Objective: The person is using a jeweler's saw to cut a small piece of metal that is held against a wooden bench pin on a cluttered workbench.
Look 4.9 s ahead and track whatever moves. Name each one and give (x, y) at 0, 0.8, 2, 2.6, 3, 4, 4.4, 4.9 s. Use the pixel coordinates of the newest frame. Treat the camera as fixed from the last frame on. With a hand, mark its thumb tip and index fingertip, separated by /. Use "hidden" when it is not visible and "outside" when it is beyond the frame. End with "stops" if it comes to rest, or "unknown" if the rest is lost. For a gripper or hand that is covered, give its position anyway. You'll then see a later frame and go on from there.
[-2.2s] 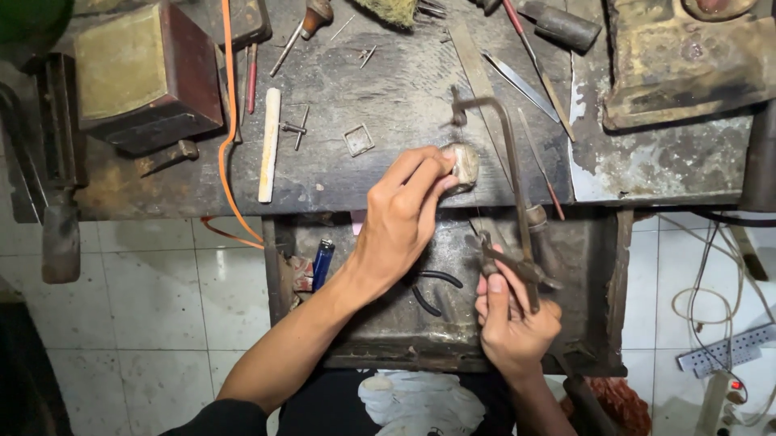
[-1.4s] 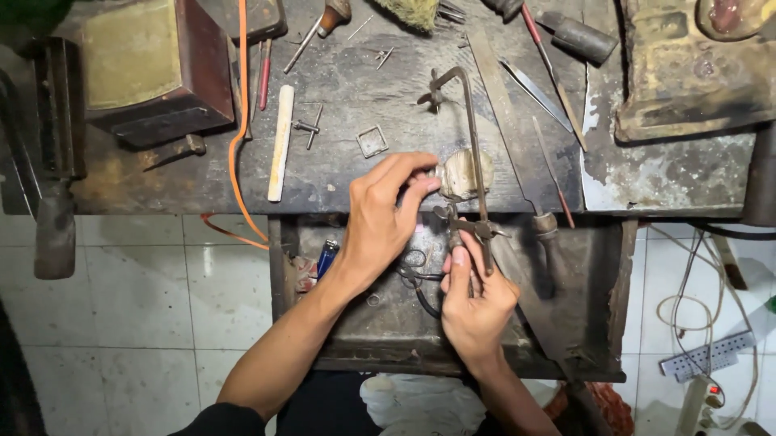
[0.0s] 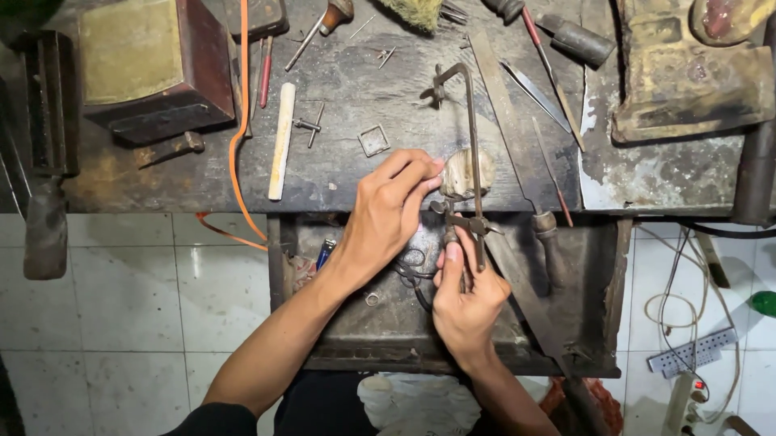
right hand: (451, 249)/(453, 227) (457, 281)/(461, 261) (455, 244)/(451, 224) (454, 261)/(453, 241) (454, 254)/(456, 228) (452, 288)/(445, 283) (461, 251)/(452, 237) (453, 243)/(449, 223)

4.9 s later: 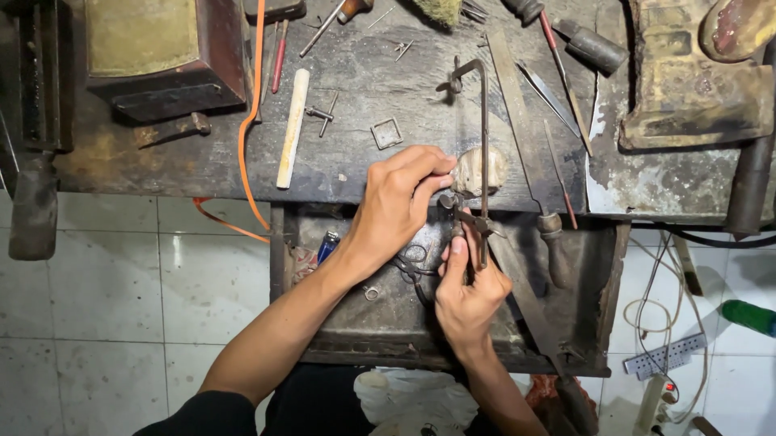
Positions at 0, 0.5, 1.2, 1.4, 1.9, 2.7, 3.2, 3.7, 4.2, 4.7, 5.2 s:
right hand: (462, 239)/(458, 219) (461, 282)/(471, 260) (459, 238)/(465, 211) (463, 238)/(459, 216) (461, 275)/(461, 253) (451, 277)/(458, 253) (461, 243)/(466, 217) (454, 253)/(462, 226) (460, 251)/(465, 225) (457, 236)/(458, 217) (455, 285)/(466, 260)

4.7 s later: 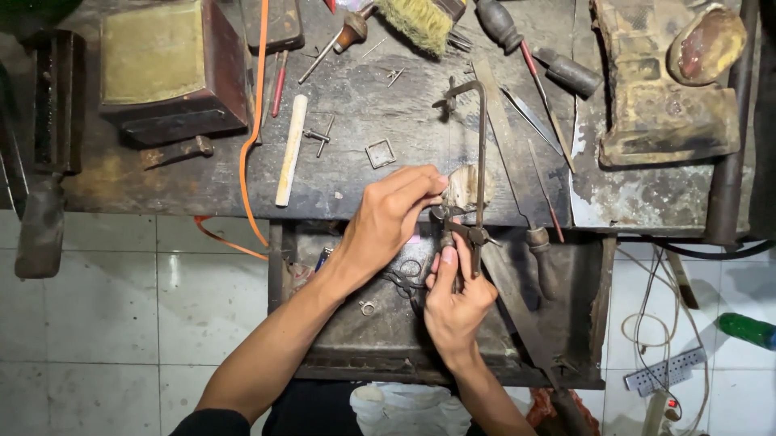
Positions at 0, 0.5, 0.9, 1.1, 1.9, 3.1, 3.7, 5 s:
left hand: (439, 194)/(442, 196) (438, 194)/(440, 187) (444, 201)/(447, 174) (443, 213)/(444, 188) (464, 241)/(451, 216) (462, 245)/(456, 210) (464, 248)/(457, 214) (487, 194)/(481, 177)
right hand: (450, 251)/(451, 232) (449, 298)/(459, 274) (471, 259)/(486, 239) (473, 226)/(495, 203) (472, 229)/(502, 198) (470, 234)/(504, 204) (471, 233)/(503, 203) (486, 266)/(498, 236)

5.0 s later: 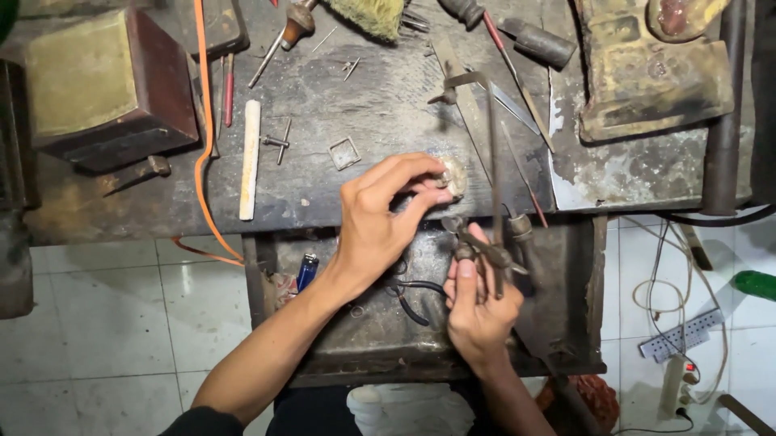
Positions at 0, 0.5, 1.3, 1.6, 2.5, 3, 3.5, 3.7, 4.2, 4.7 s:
left hand: (450, 190)/(442, 172) (443, 188)/(446, 170) (446, 187)/(447, 184) (446, 185)/(447, 183) (445, 192)/(450, 165) (448, 190)/(450, 170) (446, 192)/(441, 190) (444, 191)/(439, 193) stops
right hand: (464, 262)/(476, 229) (455, 250)/(462, 220) (451, 245)/(456, 216) (451, 249)/(455, 219) (457, 267)/(468, 237) (459, 253)/(461, 222) (453, 253)/(456, 224) stops

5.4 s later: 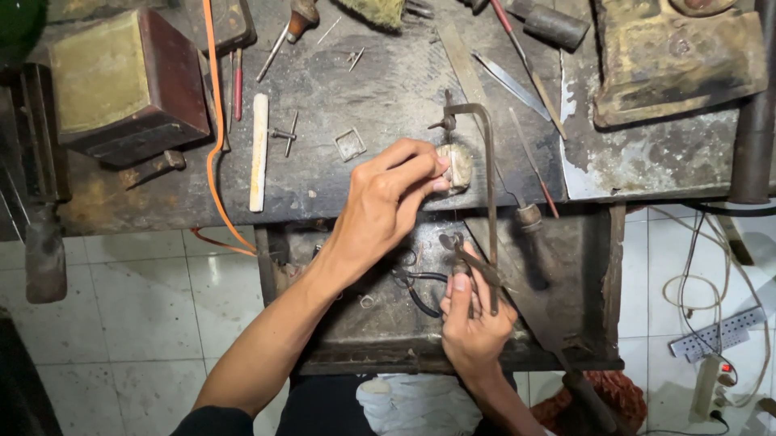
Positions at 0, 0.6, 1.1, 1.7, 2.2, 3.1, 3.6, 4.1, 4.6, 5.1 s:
right hand: (460, 278)/(467, 251) (467, 235)/(462, 212) (466, 236)/(464, 212) (473, 272)/(483, 243) (465, 241)/(468, 211) (467, 254)/(466, 228) (470, 252)/(475, 222) (476, 239)/(468, 218) (474, 260)/(473, 238) (483, 281)/(487, 260)

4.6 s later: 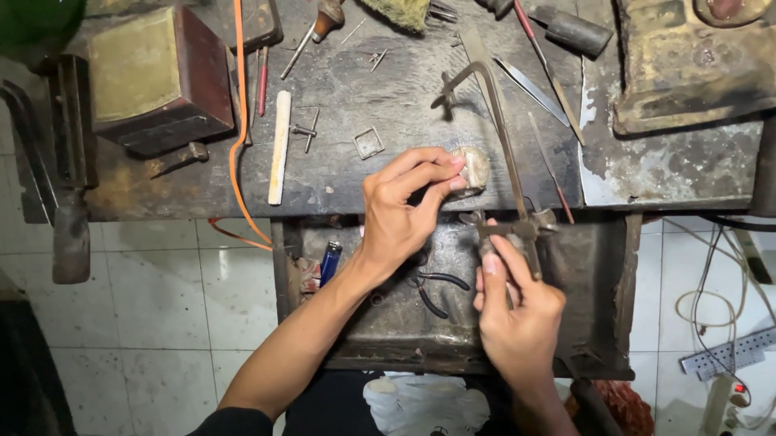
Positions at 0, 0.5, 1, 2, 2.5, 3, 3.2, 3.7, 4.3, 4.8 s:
right hand: (488, 262)/(488, 240) (496, 283)/(500, 262) (484, 243)/(484, 222) (489, 250)/(492, 228) (485, 242)/(480, 226) (473, 267)/(484, 239) (476, 288)/(487, 264) (484, 238)/(480, 221) (473, 265)/(476, 243) (484, 248)/(481, 228)

